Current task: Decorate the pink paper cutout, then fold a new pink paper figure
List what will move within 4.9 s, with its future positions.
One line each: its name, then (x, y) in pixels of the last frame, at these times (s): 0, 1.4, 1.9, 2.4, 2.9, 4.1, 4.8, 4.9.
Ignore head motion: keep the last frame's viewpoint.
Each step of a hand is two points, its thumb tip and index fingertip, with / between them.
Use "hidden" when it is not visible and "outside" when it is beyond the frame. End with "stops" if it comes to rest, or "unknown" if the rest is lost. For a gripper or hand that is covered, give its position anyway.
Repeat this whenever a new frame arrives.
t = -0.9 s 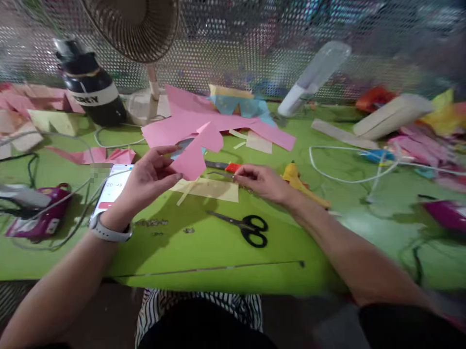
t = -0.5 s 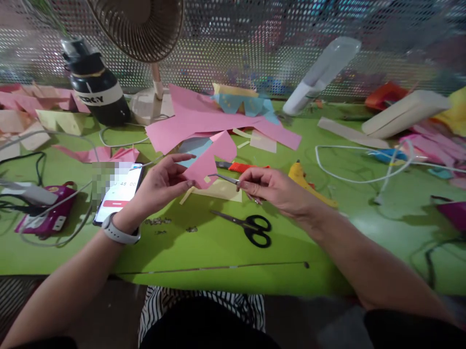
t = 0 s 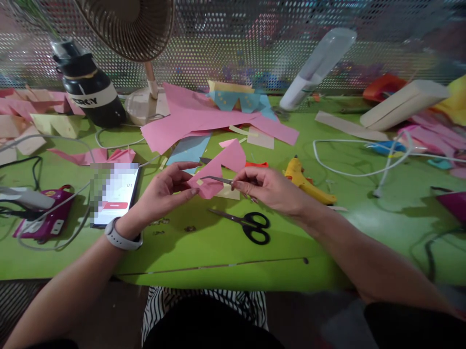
pink paper glasses cutout: (217, 168) (218, 169) (219, 170) (219, 170) (220, 170) (221, 165) (228, 160) (225, 164)
dark metal tweezers: (222, 180) (221, 182) (221, 182) (221, 183) (225, 170) (244, 168) (256, 154) (246, 163)
tiny yellow paper square: (199, 182) (199, 185) (199, 185) hidden hidden hidden (211, 161) (205, 162)
left hand: (200, 191)/(200, 168) (201, 193)/(201, 170) (201, 192)/(203, 171) (200, 191)/(203, 171) (201, 191)/(203, 171) (205, 192)/(205, 169) (209, 189)/(210, 176) (214, 194)/(212, 172)
right hand: (229, 186)/(234, 191) (227, 187)/(234, 192) (226, 188)/(233, 193) (226, 189)/(233, 194) (232, 179)/(234, 184) (226, 186)/(228, 185) (232, 170)/(232, 175) (226, 178)/(224, 181)

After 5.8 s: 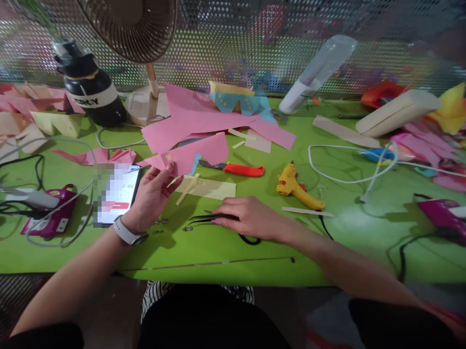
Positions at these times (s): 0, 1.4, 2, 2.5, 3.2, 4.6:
pink paper glasses cutout: (192, 154) (189, 162) (196, 168) stops
yellow hot glue gun: (294, 187) (316, 168) (229, 192) stops
tiny yellow paper square: (169, 157) (172, 162) (183, 166) stops
left hand: (173, 165)/(168, 166) (179, 173)/(177, 169) (187, 181)/(186, 172) stops
right hand: (214, 222)/(211, 218) (297, 184)/(299, 180) (214, 207)/(232, 203) (212, 207)/(232, 204) (212, 208)/(236, 205) (212, 207)/(236, 204)

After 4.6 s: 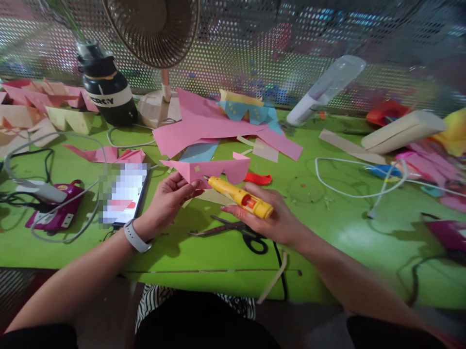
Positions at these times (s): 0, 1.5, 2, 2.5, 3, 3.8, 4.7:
pink paper glasses cutout: (210, 170) (195, 155) (193, 154) (194, 154) (212, 165) stops
dark metal tweezers: (217, 230) (217, 230) (212, 227) (236, 187) (235, 193) (230, 191) (230, 193)
yellow hot glue gun: (242, 198) (287, 185) stops
tiny yellow paper square: (197, 168) (182, 152) (180, 149) (183, 152) (199, 163) stops
left hand: (202, 184)/(200, 176) (181, 165)/(176, 166) (180, 165)/(178, 165) (184, 167)/(181, 166) (198, 178)/(196, 176) stops
right hand: (223, 210)/(248, 209) (253, 218)/(247, 211) (228, 221)/(222, 221) (233, 195)/(233, 199) (236, 199)/(242, 207) (229, 197)/(234, 204) (233, 199)/(234, 201)

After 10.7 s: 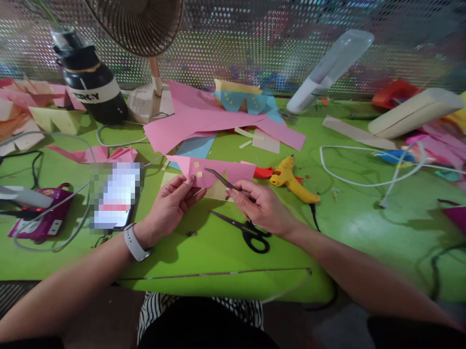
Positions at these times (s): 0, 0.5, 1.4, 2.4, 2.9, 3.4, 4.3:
pink paper glasses cutout: (213, 170) (212, 171) (213, 171) (212, 173) (212, 177) (208, 173) (207, 189)
dark metal tweezers: (227, 183) (225, 187) (228, 187) (227, 189) (226, 191) (237, 174) (224, 176)
left hand: (196, 179)/(193, 180) (197, 180)/(192, 180) (197, 180)/(193, 181) (199, 183)/(198, 183) (199, 183)/(197, 183) (194, 180)/(191, 178) (214, 200)/(214, 195)
right hand: (228, 193)/(233, 203) (224, 197)/(231, 206) (228, 195)/(236, 206) (226, 196)/(235, 206) (225, 201)/(230, 209) (233, 189)/(235, 182) (225, 197)/(228, 194)

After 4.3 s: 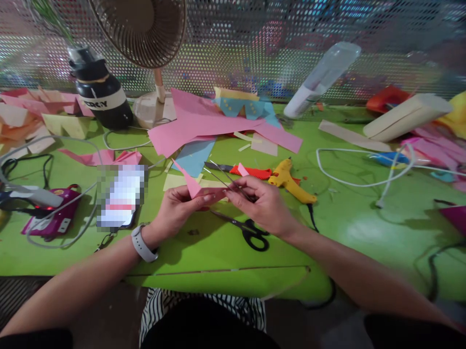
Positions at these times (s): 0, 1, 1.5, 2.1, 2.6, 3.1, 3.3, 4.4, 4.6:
pink paper glasses cutout: (208, 188) (194, 161) (198, 161) (202, 164) (209, 168) stops
dark metal tweezers: (224, 176) (219, 210) stops
yellow hot glue gun: (287, 179) (284, 176) (285, 176) (275, 184) (249, 202) stops
tiny yellow paper square: hidden (183, 159) (184, 159) (190, 161) (199, 166) stops
tiny yellow paper square: hidden (187, 164) (187, 164) (194, 166) (202, 172) stops
left hand: (214, 198)/(215, 194) (187, 168)/(185, 167) (189, 171)/(186, 170) (195, 179)/(194, 172) (203, 186)/(204, 177) stops
right hand: (225, 195)/(228, 194) (282, 186)/(277, 173) (291, 187)/(298, 184) (249, 195)/(260, 193) (229, 213)/(251, 213) (232, 212)/(253, 213) (233, 212)/(252, 212) (238, 211)/(258, 215) (238, 212)/(258, 215)

